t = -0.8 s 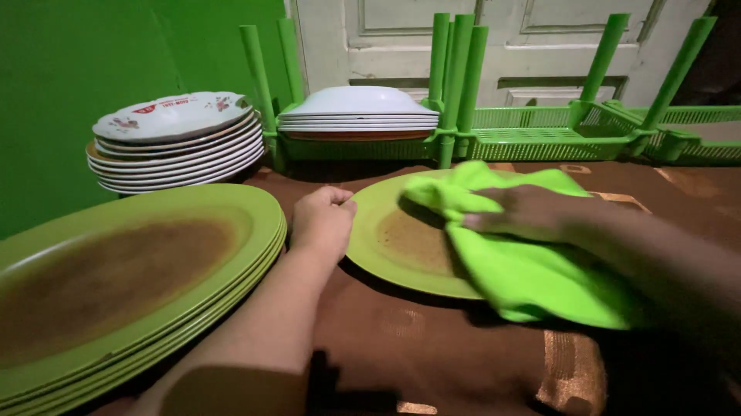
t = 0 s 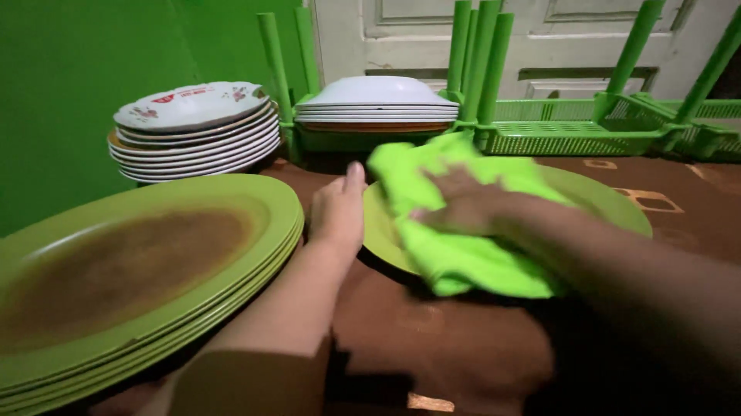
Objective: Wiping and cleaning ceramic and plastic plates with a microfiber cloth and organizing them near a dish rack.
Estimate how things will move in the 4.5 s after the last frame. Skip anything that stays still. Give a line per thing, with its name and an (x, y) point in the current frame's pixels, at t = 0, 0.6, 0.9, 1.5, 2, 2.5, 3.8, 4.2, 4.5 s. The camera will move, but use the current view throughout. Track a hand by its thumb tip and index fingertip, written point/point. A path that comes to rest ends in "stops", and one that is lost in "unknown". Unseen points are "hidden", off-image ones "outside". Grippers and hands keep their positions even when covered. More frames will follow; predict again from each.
bright green microfiber cloth: (465, 217) (535, 226) (511, 286) (456, 275) (486, 239) (565, 217) (562, 220) (516, 290) (566, 212)
left hand: (356, 173)/(363, 191) (363, 194)/(368, 193) (355, 189)/(362, 191) (344, 159)/(357, 188) (355, 193)/(362, 194) (355, 194)/(360, 199) (364, 197)/(364, 194) (352, 185)/(360, 190) (354, 189)/(361, 191)
right hand: (417, 221)/(427, 174) (481, 224)/(490, 189) (447, 257)/(449, 220) (387, 246)/(402, 202) (434, 228)/(446, 198) (503, 211)/(518, 170) (498, 213)/(505, 175) (450, 266)/(457, 224) (500, 201)/(519, 164)

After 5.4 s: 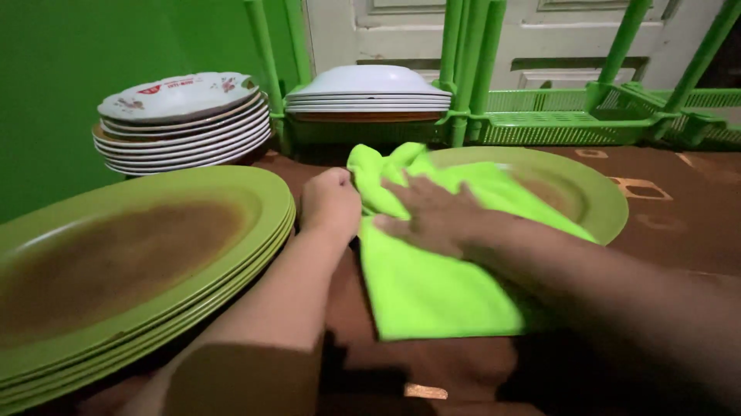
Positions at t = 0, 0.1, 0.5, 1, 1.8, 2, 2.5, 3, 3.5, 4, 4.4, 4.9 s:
bright green microfiber cloth: (452, 243) (453, 235) (550, 217) (538, 191) (473, 229) (468, 269) (456, 263) (465, 228) (522, 219) (582, 238) (452, 257) (539, 203)
left hand: (350, 179)/(359, 184) (347, 178)/(357, 185) (353, 179)/(360, 183) (355, 180)/(359, 185) (345, 152)/(357, 182) (339, 143)/(353, 181) (348, 154)/(357, 181) (346, 158)/(358, 184) (356, 164)/(357, 185) (354, 186)/(358, 193) (344, 155)/(350, 179) (356, 186)/(358, 189)
right hand: (392, 220)/(410, 172) (385, 214)/(396, 172) (466, 202)/(493, 162) (458, 177)/(480, 142) (408, 217)/(425, 180) (398, 239)/(404, 203) (390, 240)/(400, 203) (400, 216)/(419, 172) (450, 210)/(460, 175) (519, 216)/(516, 184) (385, 232)/(398, 189) (475, 208)/(482, 172)

